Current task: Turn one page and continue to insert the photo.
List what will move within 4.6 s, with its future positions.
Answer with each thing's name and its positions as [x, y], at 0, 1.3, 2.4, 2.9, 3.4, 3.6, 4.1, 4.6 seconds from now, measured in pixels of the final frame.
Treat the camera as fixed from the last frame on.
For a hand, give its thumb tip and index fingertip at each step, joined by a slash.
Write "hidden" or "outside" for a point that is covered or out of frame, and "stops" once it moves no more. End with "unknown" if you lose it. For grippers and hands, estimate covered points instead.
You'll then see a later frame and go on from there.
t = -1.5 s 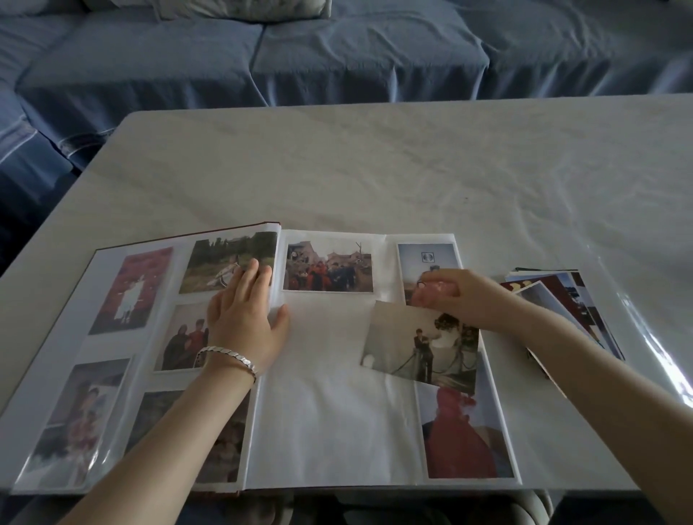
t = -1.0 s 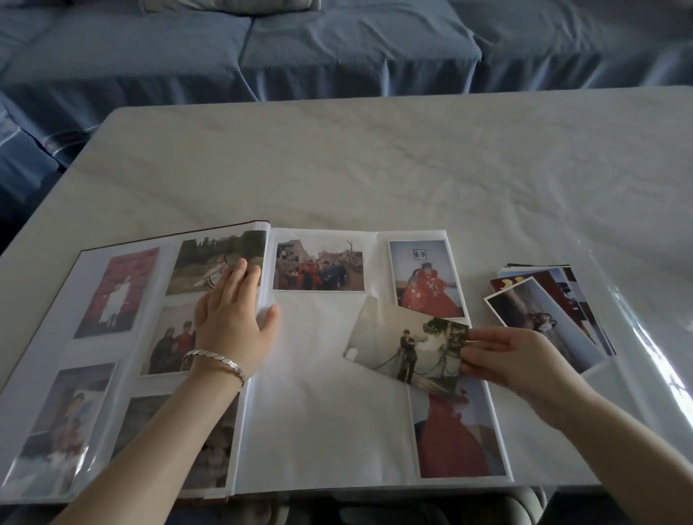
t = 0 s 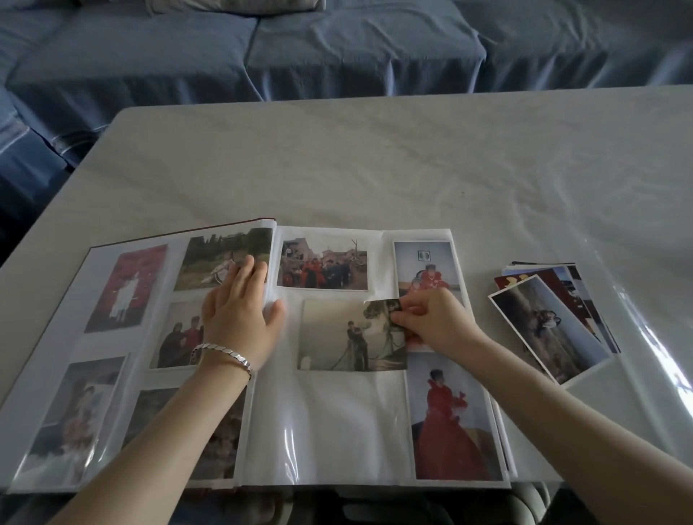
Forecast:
wedding couple photo: [352, 336] [323, 330] [327, 336] stops
photo of two people in a field: [549, 329] [549, 329] [532, 302] [440, 343] [434, 363] [455, 363] [446, 409] [419, 432]
left hand: [276, 295]/[260, 256] [269, 294]/[280, 275] stops
right hand: [391, 315]/[384, 314] [368, 324]/[375, 330] [515, 314]/[510, 307] [416, 391]/[411, 371] [417, 349]/[425, 319] [442, 327]/[452, 328] [424, 373]/[426, 371] [382, 408]/[378, 376]

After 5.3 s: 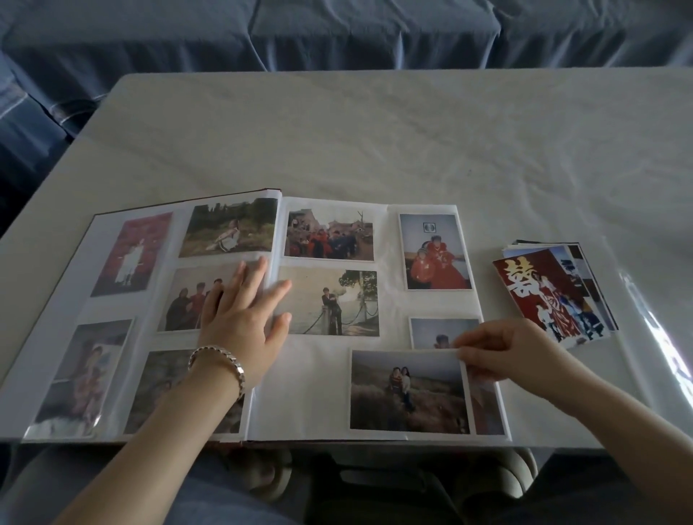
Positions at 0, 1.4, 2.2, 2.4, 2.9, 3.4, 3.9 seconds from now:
photo of two people in a field: [409, 393] [330, 392] [319, 393] stops
photo album with plastic sleeve pages: [284, 333] [284, 333] [284, 333] [284, 333] [278, 310] [355, 293] [316, 309]
left hand: [287, 307]/[292, 271] [287, 302]/[294, 267] [287, 304]/[291, 269] [287, 304]/[292, 269] [334, 300]/[338, 279] [448, 245]/[432, 253] [372, 261]/[375, 271]
right hand: [453, 355]/[449, 349] [389, 364]/[386, 368] [375, 366]/[388, 373] [395, 350]/[403, 357] [479, 311]/[477, 290] [439, 311]/[449, 278] [476, 309]/[477, 281]

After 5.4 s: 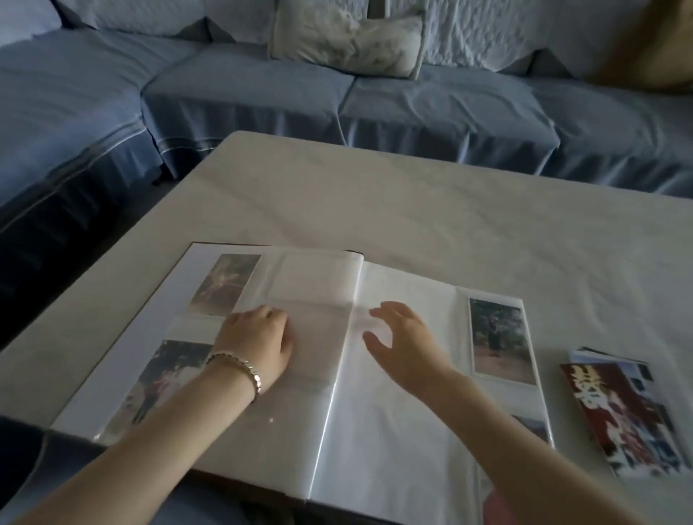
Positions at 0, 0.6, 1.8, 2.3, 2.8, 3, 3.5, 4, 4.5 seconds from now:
red photo with Chinese character: [619, 418] [619, 418] [619, 418] [619, 418] [612, 404] [611, 404] [613, 401] [475, 367] [437, 292]
photo album with plastic sleeve pages: [336, 373] [349, 380] [357, 370] stops
left hand: [288, 325]/[286, 316] [454, 363]/[459, 361] [434, 339]/[434, 312] [488, 396]/[486, 350] [458, 391]/[439, 335] [459, 390]/[436, 331] [424, 396]/[454, 372] [474, 364]/[464, 383] [420, 275]/[404, 304]
right hand: [360, 328]/[364, 303] [549, 427]/[543, 441] [538, 403]/[535, 417] [592, 411]/[608, 388] [598, 422]/[617, 394] [601, 424]/[614, 396] [659, 434]/[629, 404] [487, 412]/[472, 353] [513, 419]/[512, 380]

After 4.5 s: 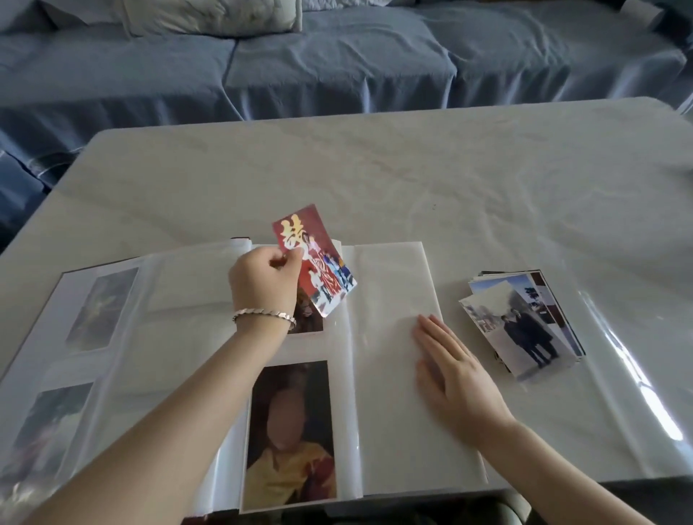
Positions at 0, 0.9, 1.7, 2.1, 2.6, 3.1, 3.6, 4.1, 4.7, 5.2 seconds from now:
red photo with Chinese character: [315, 260] [354, 294] [381, 290] [384, 291] [404, 289] stops
photo of two people in dark coats: [519, 332] [519, 332] [519, 332] [519, 332] [519, 332] [519, 332] [514, 307] [400, 334] [332, 357] [336, 356]
left hand: [295, 248]/[283, 282] [332, 268]/[327, 283] [358, 279]/[346, 256] [358, 291]/[351, 269] [373, 305]/[366, 277] [382, 303]/[382, 265] [348, 360]/[357, 322] [376, 365]/[365, 352] [306, 328]/[296, 341] [310, 320]/[293, 346]
right hand: [417, 361]/[412, 325] [415, 359]/[411, 322] [413, 358]/[409, 318] [421, 370]/[417, 341] [436, 380]/[431, 352] [488, 343]/[493, 316] [530, 332]/[525, 342] [435, 366]/[417, 331] [436, 374]/[430, 340] [438, 384]/[434, 366]

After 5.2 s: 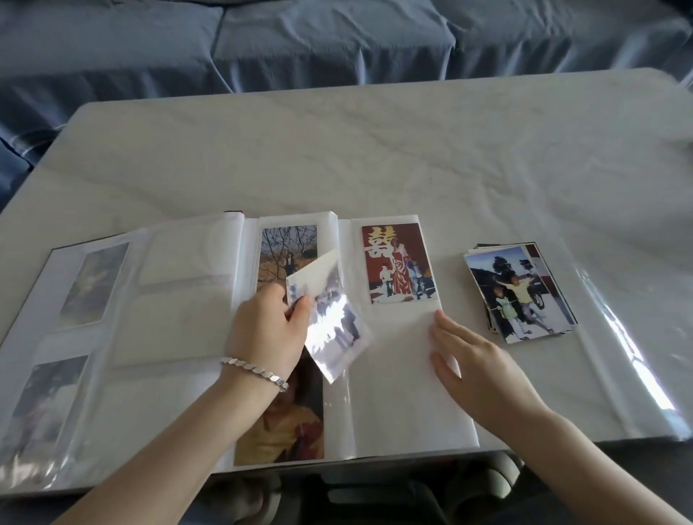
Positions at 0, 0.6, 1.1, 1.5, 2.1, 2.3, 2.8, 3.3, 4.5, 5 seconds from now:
photo of two people in dark coats: [329, 316] [340, 318] [361, 389] [386, 389] [412, 386] [414, 387] [424, 385] [422, 385] [426, 381] hidden
left hand: [304, 290]/[287, 315] [317, 285]/[301, 310] [346, 364]/[326, 333] [374, 360]/[363, 323] [376, 342]/[371, 318] [381, 349]/[374, 341] [389, 364]/[389, 359] [393, 377]/[382, 379] [372, 313]/[360, 311] [304, 298]/[297, 226]
right hand: [432, 353]/[428, 336] [433, 353]/[427, 332] [433, 352]/[427, 332] [428, 355]/[421, 321] [439, 349]/[422, 327] [440, 347]/[422, 325] [447, 339]/[425, 317] [448, 341]/[426, 325] [431, 322]/[432, 299] [476, 302]/[475, 283]

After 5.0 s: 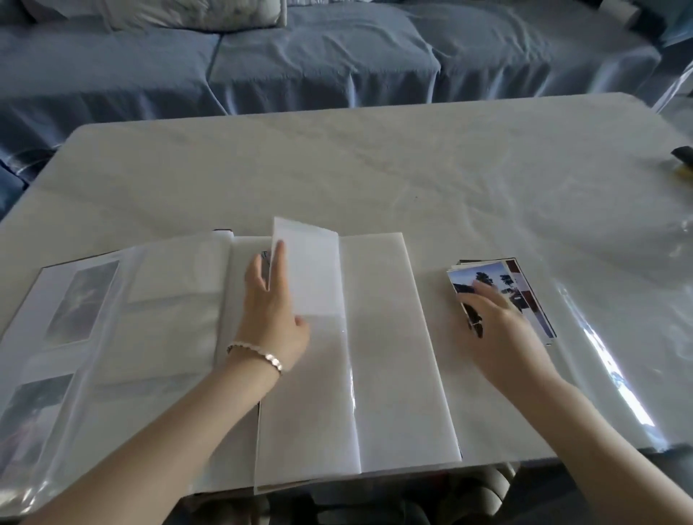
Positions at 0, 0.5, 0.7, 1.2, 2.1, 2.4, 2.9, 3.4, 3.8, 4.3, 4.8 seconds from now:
photo of two children: [487, 288] [486, 298] [483, 300] [464, 297] [382, 260] [342, 238] [312, 238] [298, 273] [306, 278] [261, 279] [241, 284]
left hand: [290, 313]/[283, 244] [315, 323]/[307, 281] [312, 323]/[308, 283] [324, 306]/[321, 296] [326, 307]/[316, 262] [312, 311]/[299, 267] [313, 312]/[297, 268] [311, 311]/[292, 265] [291, 327]/[248, 269] [285, 334]/[245, 271] [286, 334]/[246, 270]
right hand: [457, 317]/[457, 298] [485, 322]/[483, 328] [476, 327]/[481, 326] [481, 324]/[474, 326] [418, 283]/[416, 279] [386, 257]/[380, 258] [366, 261]/[368, 271] [357, 288]/[366, 311] [348, 282]/[350, 267] [316, 279]/[319, 270] [315, 305]/[318, 312]

